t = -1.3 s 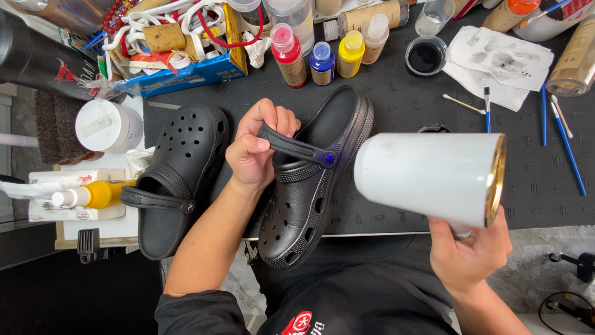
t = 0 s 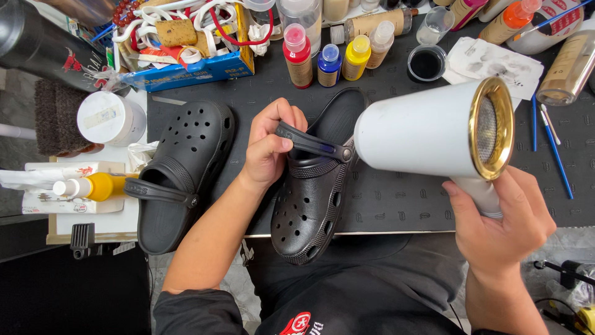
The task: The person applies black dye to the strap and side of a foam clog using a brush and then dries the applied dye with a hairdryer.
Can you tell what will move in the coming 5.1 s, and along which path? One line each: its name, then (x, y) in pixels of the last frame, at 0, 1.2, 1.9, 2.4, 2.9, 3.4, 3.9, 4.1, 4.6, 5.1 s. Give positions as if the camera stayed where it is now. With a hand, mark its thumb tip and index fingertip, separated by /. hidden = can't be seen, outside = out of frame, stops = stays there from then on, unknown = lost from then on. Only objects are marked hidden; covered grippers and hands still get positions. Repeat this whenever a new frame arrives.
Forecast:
white hairdryer with gold rim: (433, 132) (400, 130) (388, 136) (389, 145) (418, 140) (414, 146) (408, 158) (408, 159) (375, 186) (413, 180)
black foam clog: (316, 177) (313, 177) (311, 181) (311, 181) (315, 178) (317, 177) (316, 176) (319, 176) (306, 190) (319, 183)
left hand: (288, 144)/(285, 131) (289, 144)/(290, 130) (292, 146)/(293, 133) (292, 147)/(292, 133) (289, 144)/(290, 131) (291, 151)/(286, 139) (291, 157)/(284, 142) (305, 172)/(293, 147) (312, 180)/(303, 157) (309, 180)/(296, 161)
right hand: (446, 181)/(480, 166) (426, 177)/(458, 156) (416, 176)/(450, 155) (421, 181)/(451, 161) (433, 182)/(467, 169) (428, 189)/(458, 174) (424, 192)/(453, 178) (424, 192)/(453, 178) (418, 198)/(438, 183) (438, 200)/(463, 189)

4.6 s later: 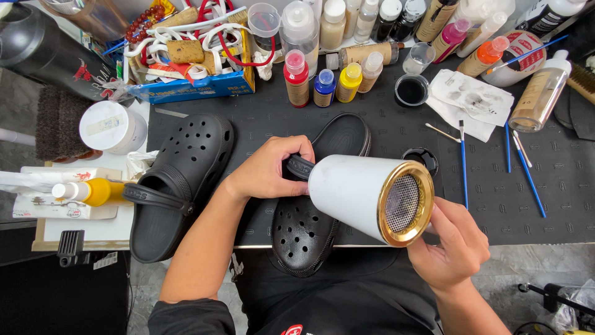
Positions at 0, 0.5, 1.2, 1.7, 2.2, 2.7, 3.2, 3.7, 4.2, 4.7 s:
white hairdryer with gold rim: (370, 198) (405, 195) (414, 180) (408, 187) (382, 199) (400, 194) (423, 172) (410, 176) outside outside
black foam clog: (305, 200) (317, 194) (320, 189) (321, 188) (311, 196) (319, 190) (322, 188) (323, 188) (332, 191) (333, 192)
left hand: (311, 191)/(304, 169) (308, 191)/(297, 172) (307, 187)/(290, 168) (307, 186)/(289, 168) (310, 189)/(301, 173) (309, 190)/(299, 173) (305, 192)/(285, 170) (304, 192)/(284, 169) (315, 198)/(301, 177) (321, 201)/(312, 185)
right hand: (409, 211)/(428, 197) (428, 214)/(450, 204) (423, 210)/(450, 199) (424, 215)/(450, 204) (415, 208)/(436, 198) (427, 211)/(444, 205) (428, 215)/(459, 202) (421, 216)/(452, 205) outside (576, 201)/outside

